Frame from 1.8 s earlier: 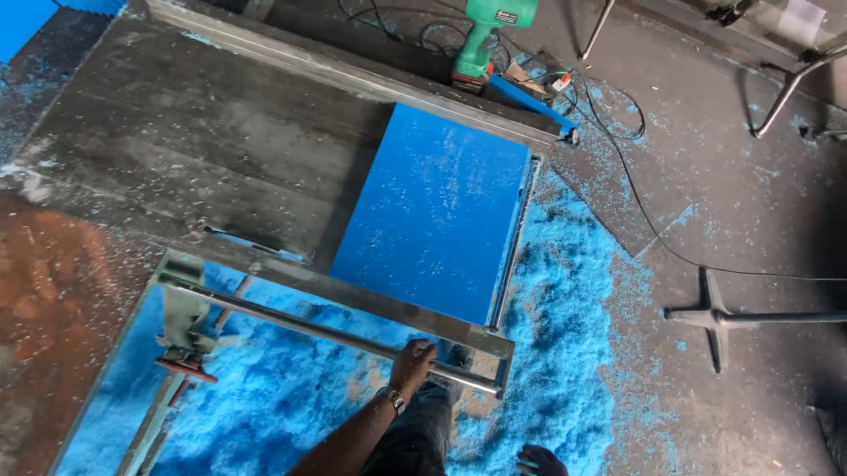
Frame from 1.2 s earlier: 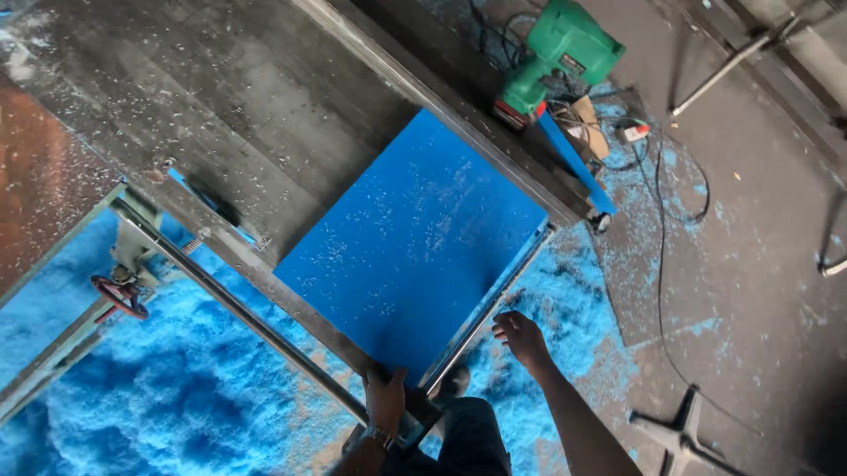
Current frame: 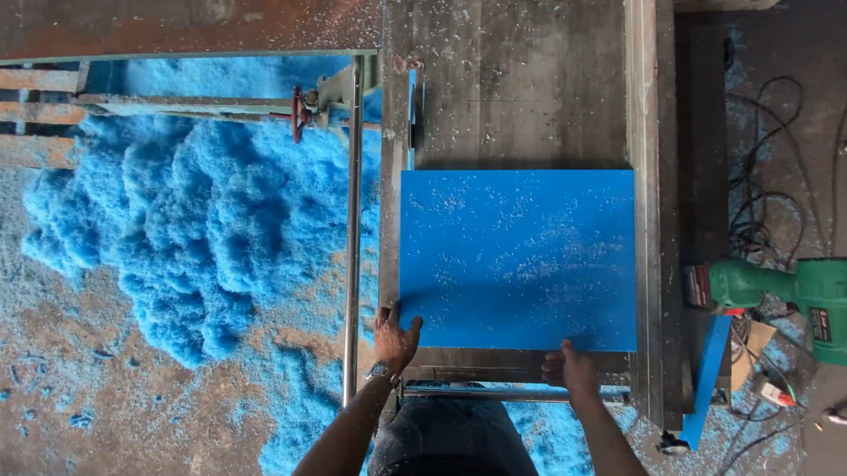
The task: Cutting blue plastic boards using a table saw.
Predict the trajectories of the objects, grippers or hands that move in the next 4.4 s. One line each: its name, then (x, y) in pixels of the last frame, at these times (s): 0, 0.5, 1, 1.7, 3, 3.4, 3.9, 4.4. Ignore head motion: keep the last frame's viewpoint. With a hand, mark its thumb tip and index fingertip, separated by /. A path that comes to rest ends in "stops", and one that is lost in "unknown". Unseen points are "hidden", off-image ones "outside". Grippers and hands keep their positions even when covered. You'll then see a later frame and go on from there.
blue plastic board: (517, 259) (509, 265) (516, 256) (519, 248) (514, 235) (513, 225) (513, 212) (515, 202)
left hand: (418, 321)/(395, 301) (492, 353)/(481, 297) (489, 348)/(479, 285) (499, 340)/(485, 278) (499, 334)/(480, 266) (500, 321)/(482, 256) (502, 307)/(480, 242) (501, 296)/(481, 233)
right hand: (569, 341)/(549, 356) (525, 356)/(544, 312) (529, 347)/(548, 303) (534, 339)/(552, 296) (529, 325)/(548, 283) (529, 315)/(549, 272) (531, 302)/(551, 257) (531, 293)/(551, 249)

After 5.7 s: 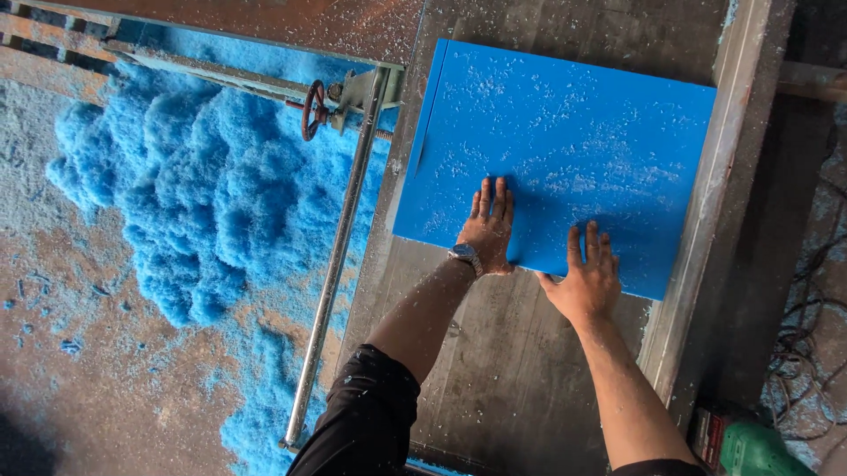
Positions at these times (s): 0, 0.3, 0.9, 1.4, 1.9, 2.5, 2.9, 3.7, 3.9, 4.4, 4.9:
blue plastic board: (553, 169) (559, 151) (558, 127) (578, 59) outside stops
narrow blue plastic strip: hidden hidden hidden (430, 34) (430, 34) (430, 34) (430, 34) (430, 34) (430, 34) outside outside
left hand: (507, 274)/(503, 191) (511, 257)/(509, 174) (514, 236)/(510, 150) (532, 146)/(532, 76) (604, 232)/(596, 211) (322, 406)/(322, 397) (262, 389)/(267, 381) (157, 158)/(170, 160) (184, 122)/(196, 127) (205, 28)/(213, 37) outside
right hand: (539, 271)/(573, 227) (542, 255)/(577, 209) (543, 231)/(580, 184) (533, 275)/(565, 247) (516, 316)/(537, 289) (468, 334)/(506, 317) (392, 412)/(418, 398) (244, 171)/(254, 183) (294, 41)/(307, 41) outside outside

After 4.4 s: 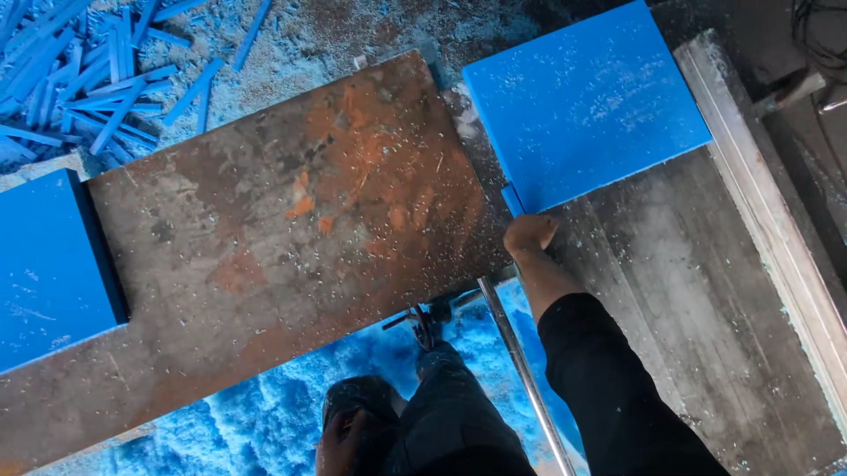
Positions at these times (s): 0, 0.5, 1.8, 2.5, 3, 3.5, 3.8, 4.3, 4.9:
blue plastic board: (585, 106) (585, 106) (602, 93) (583, 102) (456, 174) (305, 263) (276, 281) (163, 378) (46, 354)
narrow blue plastic strip: (516, 208) (378, 252) hidden hidden hidden hidden hidden hidden hidden
left hand: (362, 415)/(358, 410) (388, 322)/(360, 302) (479, 86)/(461, 94) (483, 79)/(478, 86) (338, 191)/(338, 200) (239, 331)/(245, 335) (161, 361)/(181, 363) (79, 466)/(104, 457) outside
right hand: (515, 230)/(523, 230) (375, 240)/(393, 240) (417, 339)/(421, 345) unknown

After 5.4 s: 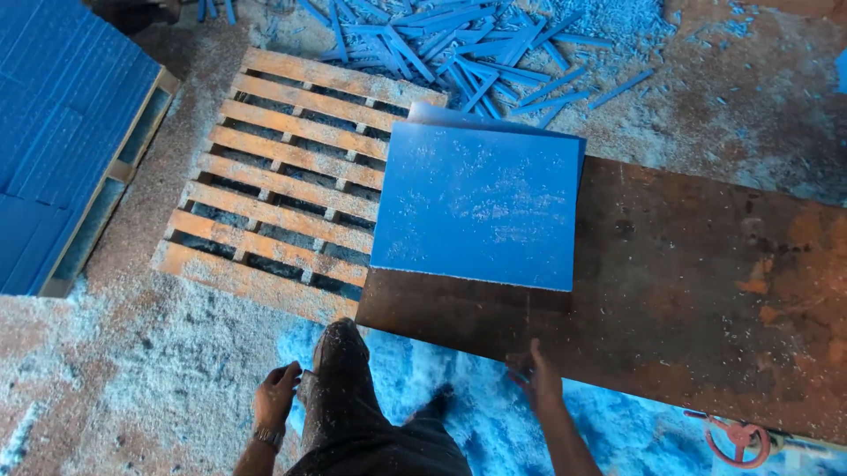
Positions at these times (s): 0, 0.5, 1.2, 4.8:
blue plastic board: (479, 205) (499, 237) (528, 249) outside
left hand: (296, 363)/(298, 367) (393, 245)/(387, 243) (455, 222)/(435, 215) unknown
right hand: (533, 341)/(518, 353) (476, 308)/(477, 312) (530, 313)/(532, 320) outside

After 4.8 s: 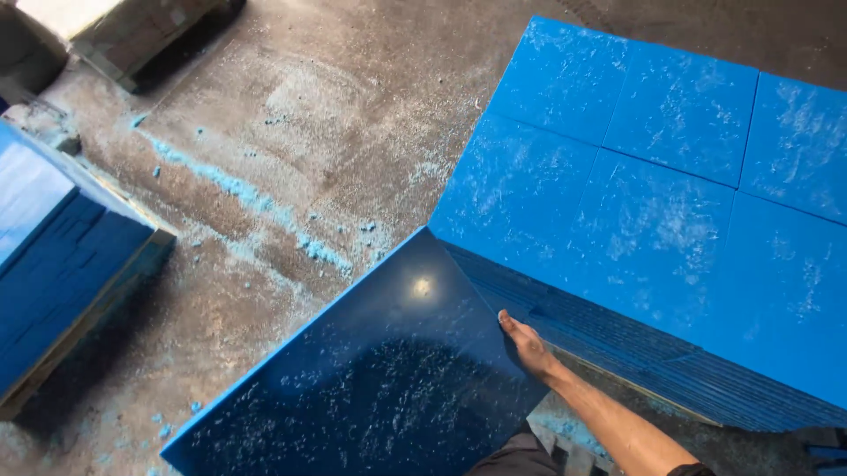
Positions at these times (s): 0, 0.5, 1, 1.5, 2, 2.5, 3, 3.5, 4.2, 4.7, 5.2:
blue plastic board: (371, 390) (312, 201) (403, 100) (509, 53) (556, 70) (613, 99) (647, 129) (658, 141) (669, 137) (669, 155) (705, 158)
right hand: (506, 315)/(486, 321) (407, 172)/(400, 180) (502, 97)/(500, 118) (551, 142)/(541, 170) (538, 174)/(525, 173) (548, 185)/(537, 173) (582, 179)/(569, 194) (596, 188)/(580, 202) (610, 183)/(594, 200) (610, 197)/(592, 218) (506, 177)/(501, 175)

